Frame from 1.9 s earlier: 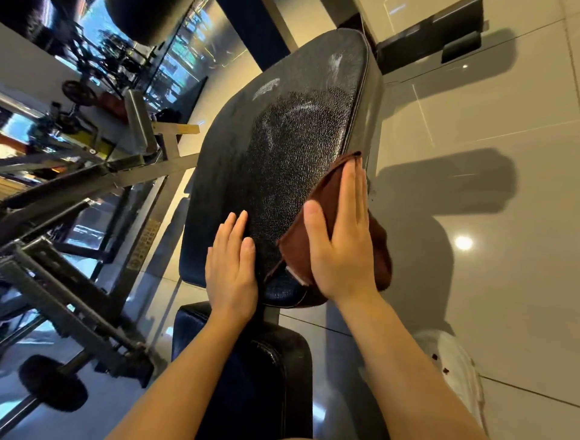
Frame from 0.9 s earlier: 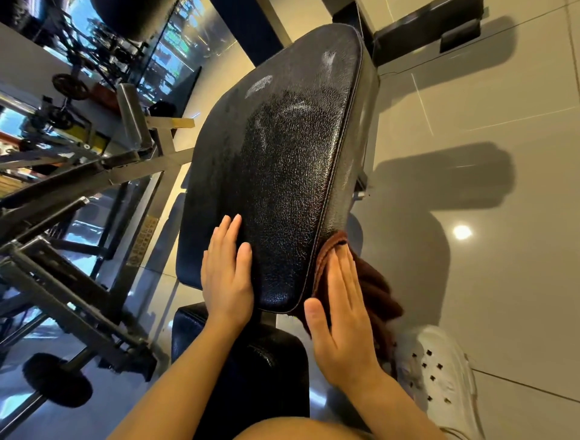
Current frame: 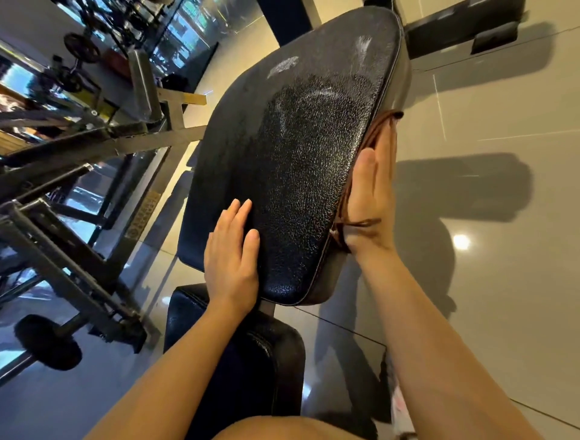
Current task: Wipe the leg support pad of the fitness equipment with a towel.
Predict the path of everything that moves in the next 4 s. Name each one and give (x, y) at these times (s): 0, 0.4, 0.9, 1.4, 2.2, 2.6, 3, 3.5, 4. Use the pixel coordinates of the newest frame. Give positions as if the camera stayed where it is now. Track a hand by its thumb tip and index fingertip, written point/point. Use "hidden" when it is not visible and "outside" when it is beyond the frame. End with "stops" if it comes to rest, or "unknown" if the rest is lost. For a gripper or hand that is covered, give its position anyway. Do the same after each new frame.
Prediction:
dark reddish-brown towel: (362, 172) (349, 266) (393, 274) (393, 257) (365, 177) (437, 108) (377, 159) (414, 174) (421, 187)
right hand: (346, 168)/(356, 169) (330, 254)/(355, 216) (344, 242)/(360, 203) (339, 245)/(356, 206) (367, 174)/(380, 137) (406, 50)/(412, 34) (380, 135)/(392, 104) (372, 154)/(387, 118) (357, 183)/(377, 143)

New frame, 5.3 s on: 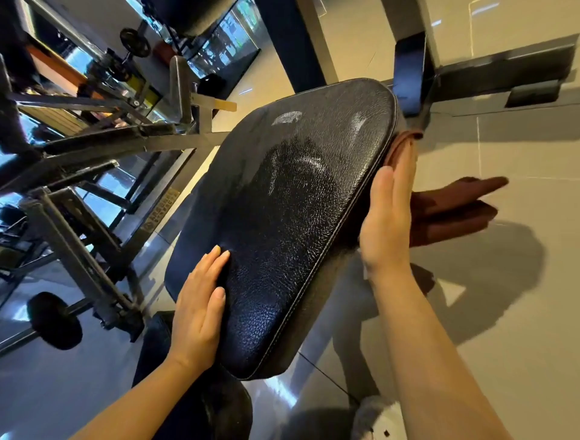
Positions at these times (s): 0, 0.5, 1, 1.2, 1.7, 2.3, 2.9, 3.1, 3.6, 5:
dark reddish-brown towel: (421, 204) (374, 206) (361, 221) (389, 242) (395, 180) (293, 352) (345, 263) (305, 364) (300, 392) (269, 340)
left hand: (219, 282)/(225, 247) (220, 283)/(226, 248) (221, 282)/(225, 247) (220, 283)/(225, 247) (220, 281)/(225, 247) (219, 283)/(224, 252) (219, 284)/(223, 251) (225, 282)/(222, 252) (259, 328)/(269, 333) (176, 375)/(185, 378)
right hand: (385, 170)/(403, 146) (370, 191)/(392, 163) (366, 201)/(382, 169) (350, 231)/(371, 195) (388, 159)/(404, 136) (265, 381)/(295, 327) (322, 268)/(352, 232) (260, 369)/(296, 319) (259, 407)/(260, 348) (311, 279)/(351, 244)

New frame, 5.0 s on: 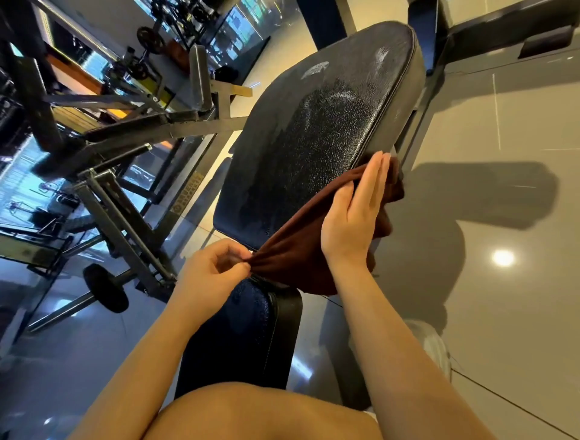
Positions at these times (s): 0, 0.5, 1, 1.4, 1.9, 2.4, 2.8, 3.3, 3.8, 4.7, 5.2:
dark reddish-brown towel: (317, 231) (323, 229) (358, 229) (371, 224) (328, 234) (330, 253) (390, 150) (350, 223) (378, 186) (402, 146) (419, 99)
left hand: (243, 267)/(254, 260) (248, 262)/(253, 255) (251, 255)/(253, 247) (264, 265)/(270, 259) (257, 274)/(261, 269) (262, 239)/(269, 228) (269, 221)/(272, 198) (283, 230)/(278, 200) (281, 223)/(277, 197) (320, 176)/(316, 145) (319, 179)/(321, 147)
right hand: (349, 179)/(380, 153) (378, 168)/(385, 143) (425, 139)/(411, 138) (440, 129)/(434, 144) (370, 169)/(375, 145) (292, 249)/(336, 218) (385, 106)/(413, 91) (320, 213)/(357, 190) (346, 167)/(378, 140) (368, 126)/(396, 109) (420, 34)/(426, 27)

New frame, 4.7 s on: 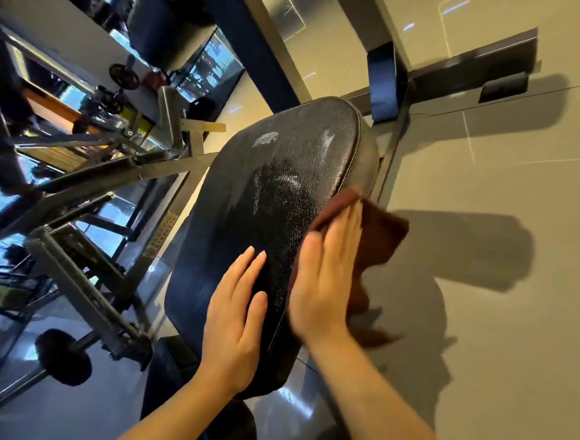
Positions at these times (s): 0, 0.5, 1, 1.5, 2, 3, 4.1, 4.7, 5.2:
dark reddish-brown towel: (355, 249) (375, 178) (367, 244) (362, 158) (372, 150) (379, 156) hidden (382, 185) (349, 240)
left hand: (262, 291)/(259, 247) (263, 290)/(265, 247) (266, 284)/(269, 248) (264, 279)/(269, 242) (268, 281)/(272, 246) (265, 280)/(268, 243) (263, 280)/(268, 248) (253, 278)/(264, 249) (252, 280)/(262, 253)
right hand: (313, 230)/(347, 201) (367, 117)/(375, 102) (327, 216)/(357, 185) (348, 126)/(363, 93) (354, 90)/(360, 77) (358, 92)/(335, 114) unknown

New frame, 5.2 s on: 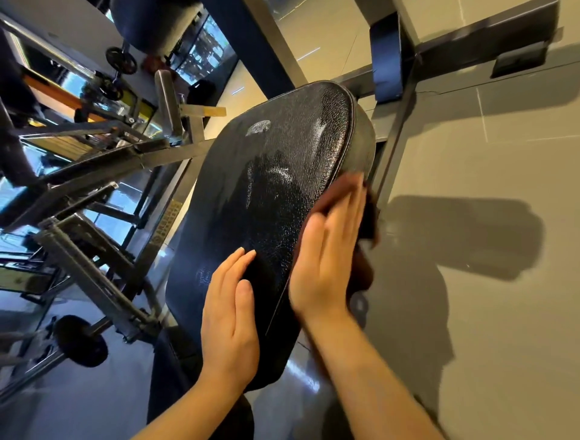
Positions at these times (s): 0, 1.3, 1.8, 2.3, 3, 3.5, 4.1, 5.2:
dark reddish-brown towel: (343, 236) (347, 245) (347, 225) (282, 362) (234, 340) (246, 307) (244, 312) (307, 222)
left hand: (242, 280)/(252, 251) (239, 276)/(252, 250) (198, 307)/(204, 281) (194, 345)/(202, 313) (160, 345)/(162, 327) (163, 346)/(179, 314) (164, 349)/(180, 320) (186, 343)/(200, 319)
right hand: (319, 210)/(346, 176) (319, 233)/(336, 206) (331, 184)/(364, 158) (257, 359)/(299, 312) (168, 400)/(190, 334) (187, 319)/(211, 256) (211, 335)/(221, 290) (253, 208)/(263, 166)

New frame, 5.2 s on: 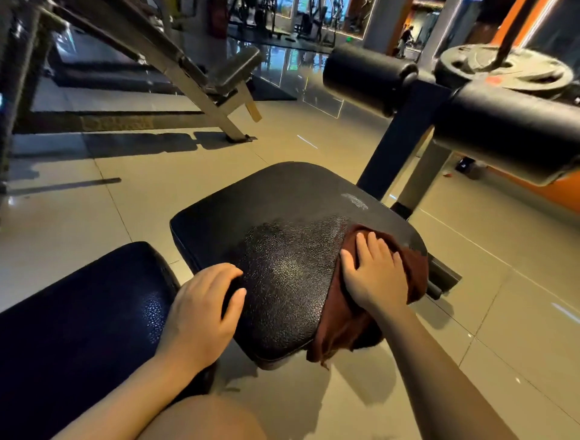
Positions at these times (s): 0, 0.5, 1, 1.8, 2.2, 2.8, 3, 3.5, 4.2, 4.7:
dark reddish-brown towel: (362, 286) (293, 313) (282, 297) (274, 311) (278, 311) (273, 317) (274, 313) (261, 311) (259, 313) (268, 312)
left hand: (241, 290)/(241, 277) (224, 281)/(230, 266) (220, 271)/(228, 258) (249, 300)/(263, 264) (264, 326)/(273, 322) (249, 310)/(265, 277) (260, 285)/(262, 243) (200, 274)/(204, 240) (196, 273)/(204, 235) (204, 270)/(210, 236)
right hand: (344, 248)/(359, 230) (245, 324)/(251, 299) (247, 247)/(263, 223) (300, 291)/(291, 261) (297, 299)/(302, 275) (313, 289)/(316, 287) (332, 291)/(327, 290) (239, 285)/(235, 248) (224, 286)/(220, 253) (231, 306)/(230, 268)

